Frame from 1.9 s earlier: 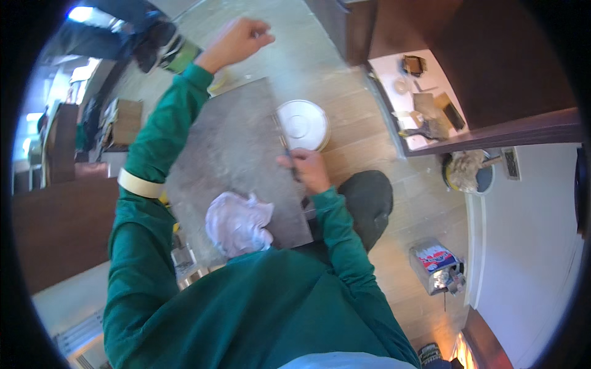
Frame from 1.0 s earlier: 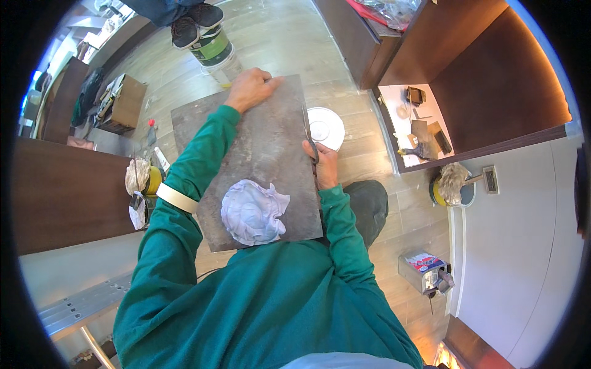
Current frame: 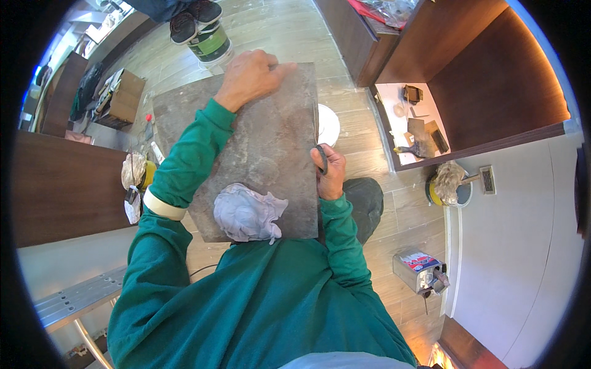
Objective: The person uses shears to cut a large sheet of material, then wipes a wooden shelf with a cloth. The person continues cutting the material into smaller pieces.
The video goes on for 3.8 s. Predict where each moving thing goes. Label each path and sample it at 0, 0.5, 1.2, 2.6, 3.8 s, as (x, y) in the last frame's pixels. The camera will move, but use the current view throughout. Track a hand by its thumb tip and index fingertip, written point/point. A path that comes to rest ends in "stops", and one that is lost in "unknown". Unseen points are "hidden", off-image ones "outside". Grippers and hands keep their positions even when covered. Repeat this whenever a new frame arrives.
black-handled shears: (319, 146) (317, 142) (316, 138) (317, 131) (322, 125)
left hand: (292, 65)/(267, 74) (287, 66)/(264, 75) (288, 67)/(265, 76) (296, 71)/(270, 81) (301, 74)/(276, 83)
right hand: (312, 148)/(312, 156) (308, 144)/(309, 152) (308, 140)/(307, 149) (308, 132)/(311, 142) (313, 126)/(313, 138)

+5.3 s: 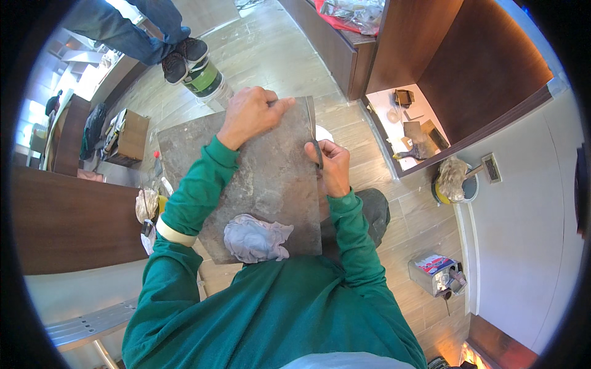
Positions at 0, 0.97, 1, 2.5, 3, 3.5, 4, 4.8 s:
large grey-brown sheet: (255, 177) (255, 181) (255, 182) (262, 174) (246, 181) (228, 183) (228, 183) (255, 185)
black-handled shears: (315, 141) (316, 132) (316, 132) (368, 177) (357, 172) (421, 130) (349, 158) (326, 199)
white cloth rag: (257, 239) (257, 239) (257, 239) (257, 239) (257, 239) (257, 239) (257, 239) (268, 234)
thin offcut strip: hidden hidden hidden (357, 155) (357, 155) (410, 125) (317, 141) (161, 186)
left hand: (291, 101)/(271, 111) (295, 105)/(268, 114) (293, 103)/(267, 112) (281, 223)/(274, 196) (250, 229)/(236, 212) (307, 195)/(294, 174) (197, 195)/(205, 189) (251, 220)/(254, 203)
right hand: (307, 142)/(309, 152) (308, 133)/(308, 145) (310, 134)/(310, 145) (361, 178)/(362, 181) (359, 179)/(367, 175) (408, 132)/(418, 123) (336, 159)/(347, 147) (315, 207)/(322, 198)

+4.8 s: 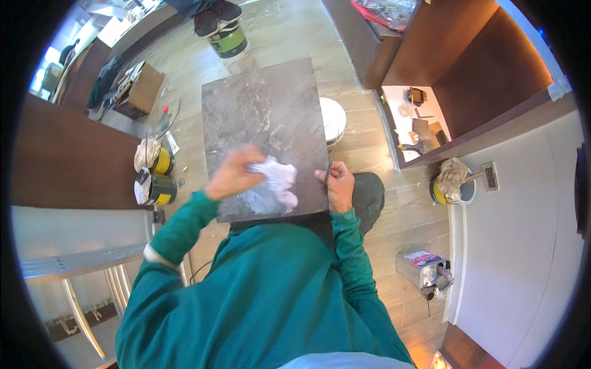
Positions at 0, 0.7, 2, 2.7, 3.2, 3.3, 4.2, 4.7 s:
large grey-brown sheet: (265, 137) (315, 21) hidden hidden hidden hidden hidden hidden
black-handled shears: (330, 166) (389, 108) hidden hidden hidden hidden hidden hidden
white cloth rag: (268, 186) (203, 155) hidden hidden hidden hidden hidden hidden
left hand: (255, 168)/(261, 152) (227, 126)/(237, 119) unknown
right hand: (318, 171)/(326, 165) (375, 95)/(382, 93) unknown

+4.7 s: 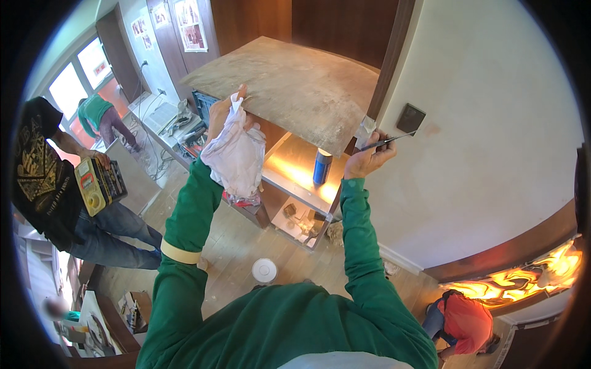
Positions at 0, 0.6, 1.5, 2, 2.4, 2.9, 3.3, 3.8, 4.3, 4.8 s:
large grey-brown sheet: (288, 83) (305, 69) (313, 73) (313, 68) (317, 67) (315, 75) (318, 77) (319, 77) (313, 72) (313, 72)
black-handled shears: (384, 142) (383, 140) (385, 141) (385, 143) (384, 142) (385, 143) (385, 145) (387, 143) (389, 149) (306, 272)
white cloth rag: (235, 155) (251, 118) (262, 115) (297, 132) (301, 132) (223, 94) (233, 96) (228, 105) (222, 269) (225, 344)
left hand: (239, 88)/(242, 104) (266, 66)/(266, 76) (295, 79)/(276, 87) (348, 97)/(320, 90) (346, 103)/(319, 92) (259, 72)/(231, 69) (258, 78)/(236, 68) (254, 69)/(238, 69) (231, 244)/(225, 251) (222, 317)/(225, 320)
right hand: (376, 134)/(385, 133) (376, 132)/(385, 132) (377, 135)/(384, 134) (378, 134)/(385, 135) (378, 134)/(387, 134) (377, 135)/(385, 135) (379, 137)/(386, 136) (379, 136)/(388, 136) (391, 144)/(395, 143) (302, 272)/(303, 272)

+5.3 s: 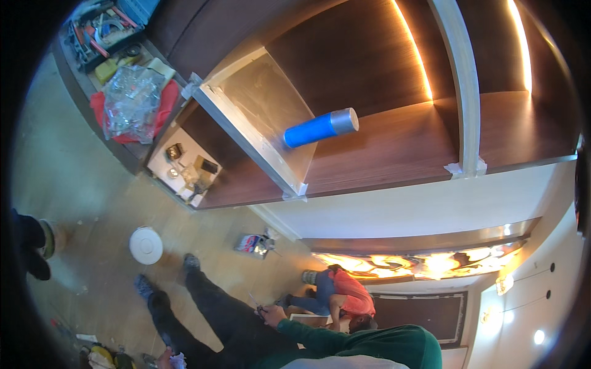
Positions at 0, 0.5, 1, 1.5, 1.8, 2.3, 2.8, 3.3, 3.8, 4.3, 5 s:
black-handled shears: (260, 309) (255, 309) (252, 293) (251, 283) (294, 251) (361, 219) (340, 252) (330, 245) (330, 237) (220, 202) hidden
white cloth rag: (177, 361) (181, 358) (188, 354) (192, 323) (572, 145) hidden hidden outside outside (233, 333) outside
left hand: (170, 347)/(176, 354) (192, 346)/(191, 346) (171, 324)/(168, 323) (209, 261)/(194, 252) unknown
right hand: (258, 311)/(257, 312) (252, 310)/(249, 311) (248, 295)/(244, 296) (255, 284)/(247, 287) (301, 260)/(293, 256) (369, 228)/(370, 220) (346, 254)/(350, 241) (337, 248)/(341, 235) (333, 243)/(336, 227) (247, 222)/(246, 179) (166, 252)/(142, 225)

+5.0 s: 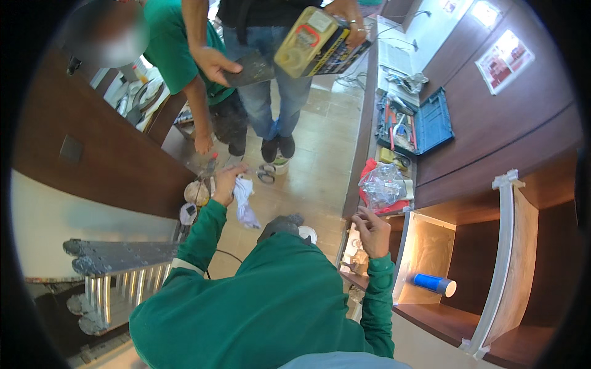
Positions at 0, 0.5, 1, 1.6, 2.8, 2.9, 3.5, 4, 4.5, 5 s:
black-handled shears: (262, 173) (227, 154) (231, 141) hidden hidden hidden hidden hidden hidden hidden
white cloth rag: (245, 201) (221, 188) (217, 172) (248, 187) (363, 223) (386, 238) (388, 253) (464, 248) (476, 268) (468, 261)
left hand: (242, 167)/(245, 165) (207, 159)/(216, 155) (211, 151)/(215, 146) (257, 158)/(260, 162) (390, 209)/(386, 215) (413, 221)/(409, 228) (410, 254)/(414, 258) (491, 242)/(496, 245) (472, 277)/(510, 260) (463, 306)/(498, 306)
right hand: (354, 218)/(359, 207) (360, 235)/(365, 227) (419, 237)/(423, 231) (483, 277)/(507, 277) (404, 297)/(442, 298) (379, 258)/(409, 257) (388, 258)/(392, 253) (387, 288)/(389, 283) (377, 298)/(378, 294) (368, 299)/(367, 296)

